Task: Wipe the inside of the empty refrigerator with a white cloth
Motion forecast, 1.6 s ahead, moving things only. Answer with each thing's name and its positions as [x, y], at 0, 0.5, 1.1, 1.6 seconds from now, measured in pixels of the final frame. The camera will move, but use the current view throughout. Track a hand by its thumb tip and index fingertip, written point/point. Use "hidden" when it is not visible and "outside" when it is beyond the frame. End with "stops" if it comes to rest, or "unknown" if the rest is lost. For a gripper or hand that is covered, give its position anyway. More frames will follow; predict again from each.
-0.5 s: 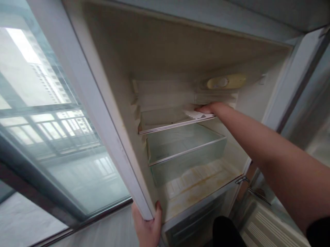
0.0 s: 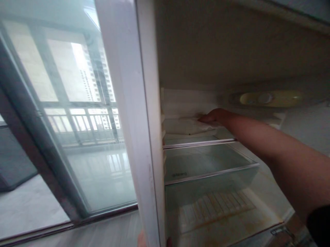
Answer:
white cloth: hidden [182, 135] [179, 144] [195, 171]

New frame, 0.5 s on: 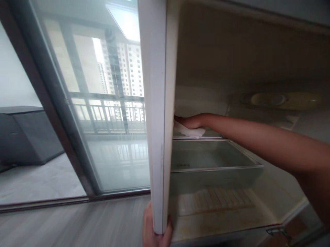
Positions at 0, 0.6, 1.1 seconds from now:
white cloth: [189, 130] [185, 138] [198, 163]
right hand: [173, 119]/[171, 118] [181, 140]/[183, 136] [204, 165]/[190, 158]

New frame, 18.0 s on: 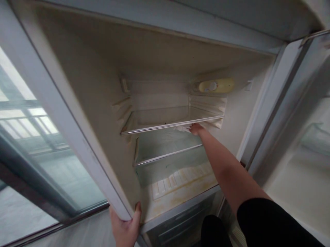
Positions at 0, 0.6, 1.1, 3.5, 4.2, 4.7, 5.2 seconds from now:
white cloth: hidden [187, 127] hidden [216, 144] [151, 167] [144, 150] [148, 146]
left hand: [138, 202]/[124, 198] [138, 202]/[127, 200] [140, 201]/[127, 191] [139, 200]/[127, 192] [138, 203]/[127, 196] [138, 205]/[128, 197] [137, 204]/[128, 199]

